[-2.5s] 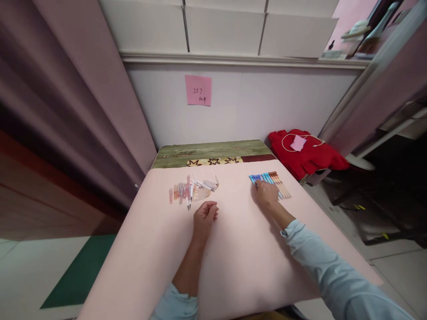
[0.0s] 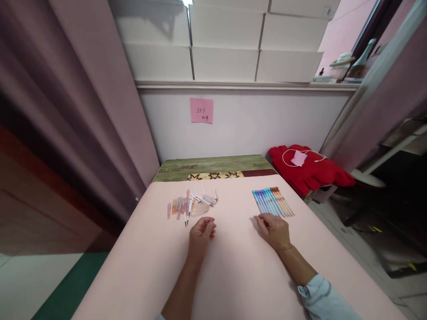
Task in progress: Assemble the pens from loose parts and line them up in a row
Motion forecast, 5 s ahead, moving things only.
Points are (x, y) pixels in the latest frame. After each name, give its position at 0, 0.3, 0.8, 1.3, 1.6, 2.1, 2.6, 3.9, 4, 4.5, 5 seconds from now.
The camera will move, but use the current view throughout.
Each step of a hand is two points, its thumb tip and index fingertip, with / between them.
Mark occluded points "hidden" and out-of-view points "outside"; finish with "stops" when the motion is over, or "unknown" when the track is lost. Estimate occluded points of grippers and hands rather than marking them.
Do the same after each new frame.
left hand: (213, 222)/(214, 222) (213, 223)/(213, 222) (211, 222)/(212, 222) (212, 223)/(213, 222) (213, 224)/(214, 223) (216, 213)/(217, 217) (214, 214)/(216, 214) (181, 209)/(183, 209) (179, 209)/(182, 209) (181, 205)/(184, 206) (187, 205)/(190, 206)
right hand: (258, 217)/(259, 220) (259, 218)/(259, 220) (258, 218)/(259, 220) (245, 221)/(246, 224) (232, 207)/(232, 215) (221, 217)/(225, 225) (222, 218)/(224, 224) (220, 207)/(220, 209) (218, 206)/(218, 207) (211, 206)/(212, 208) (208, 212)/(207, 206)

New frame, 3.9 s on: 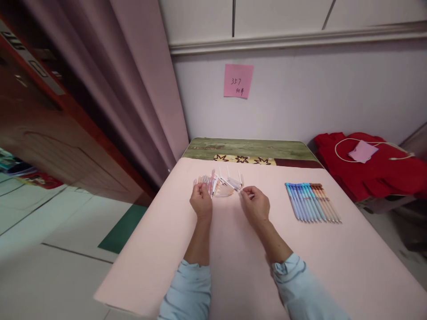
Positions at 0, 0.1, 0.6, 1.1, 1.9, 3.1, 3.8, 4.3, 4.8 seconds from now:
white pen refill: (230, 185) (230, 185) (228, 184) (226, 184) (228, 184) (230, 184) (230, 182) (228, 181) (242, 183)
translucent pale pink pen grip section: hidden hidden hidden hidden hidden (214, 183) (217, 181) (226, 186) (231, 190)
left hand: (204, 186)/(206, 186) (203, 185)/(205, 186) (205, 183)/(208, 184) (210, 183)/(214, 185) (206, 182)/(208, 184) (217, 180)/(216, 183) (219, 180)/(219, 185) (227, 184)/(230, 185) (233, 188)/(235, 191)
right hand: (244, 192)/(244, 193) (243, 190)/(242, 191) (234, 189)/(235, 191) (231, 194)/(230, 187) (233, 193)/(233, 194) (240, 190)/(240, 189) (240, 189)/(240, 191) (233, 188)/(234, 193) (242, 180)/(239, 183)

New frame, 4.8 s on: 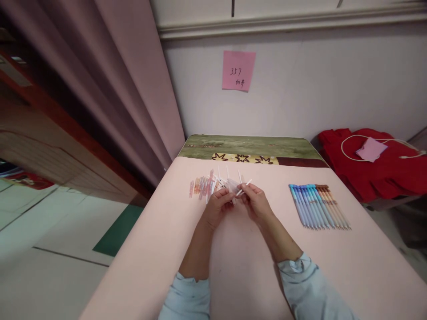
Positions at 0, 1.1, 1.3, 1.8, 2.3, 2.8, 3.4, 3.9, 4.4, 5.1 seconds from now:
white pen refill: (244, 188) (257, 178) (252, 180) (253, 180) (252, 180) (252, 181) (251, 181) (240, 182) (223, 181) (230, 179)
translucent pale pink pen grip section: (232, 196) (233, 194) (234, 193) (233, 194) (235, 193) (236, 194) (237, 194) (240, 192) (228, 189) (234, 190)
left hand: (235, 194)/(236, 197) (237, 194)/(235, 196) (238, 195)/(236, 197) (234, 192)/(234, 196) (235, 191)/(238, 196) (236, 193)/(239, 198) (236, 192)/(239, 199) (240, 195)/(242, 200) (226, 187)/(225, 188) (196, 187)/(195, 189)
right hand: (243, 184)/(240, 187) (256, 175)/(252, 179) (253, 176)/(248, 181) (251, 177)/(248, 182) (252, 177)/(248, 182) (252, 176)/(248, 182) (252, 176)/(247, 180) (240, 184)/(240, 191) (230, 192)/(231, 187) (234, 192)/(234, 191)

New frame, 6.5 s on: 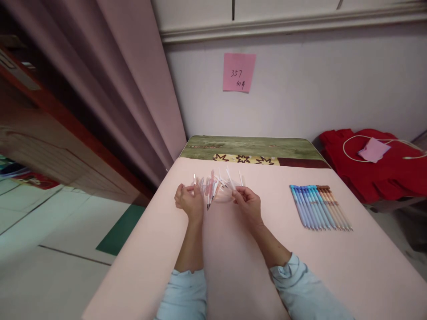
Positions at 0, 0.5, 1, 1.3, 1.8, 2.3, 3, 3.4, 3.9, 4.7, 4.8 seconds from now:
white pen refill: (230, 180) (230, 179) (217, 191) (218, 192) (221, 186) (221, 186) (222, 188) hidden hidden hidden hidden
translucent pale pink pen grip section: (234, 189) (234, 189) (228, 199) (228, 200) (229, 192) stops
pink pen upper barrel: (193, 182) (180, 181) (202, 181) (201, 180) (209, 179) (210, 180) (210, 180) stops
left hand: (195, 187)/(195, 190) (183, 185)/(184, 186) (206, 181)/(208, 182) (206, 181)/(207, 183) (216, 182)/(213, 185) (218, 183)/(217, 184) stops
right hand: (234, 192)/(234, 191) (234, 192)/(233, 191) (227, 201)/(224, 200) (227, 201)/(226, 201) (230, 195)/(234, 192) (231, 194)/(234, 195) (234, 191)/(231, 199) (234, 191)/(232, 201) (231, 193)/(232, 199) stops

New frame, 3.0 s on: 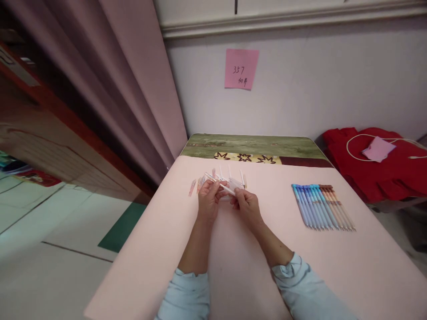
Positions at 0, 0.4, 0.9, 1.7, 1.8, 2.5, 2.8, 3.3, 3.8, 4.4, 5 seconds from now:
left hand: (219, 182)/(217, 184) (220, 182)/(218, 184) (221, 182)/(218, 184) (221, 183)/(218, 185) (221, 183)/(218, 185) (222, 184)/(219, 185) (224, 183)/(223, 186) stops
right hand: (235, 189)/(232, 198) (235, 190)/(233, 200) (232, 192)/(233, 198) (230, 194)/(232, 195) (230, 194)/(233, 197) (229, 194)/(232, 197) (228, 195)/(231, 196) (229, 195)/(230, 198) (227, 196)/(227, 197) stops

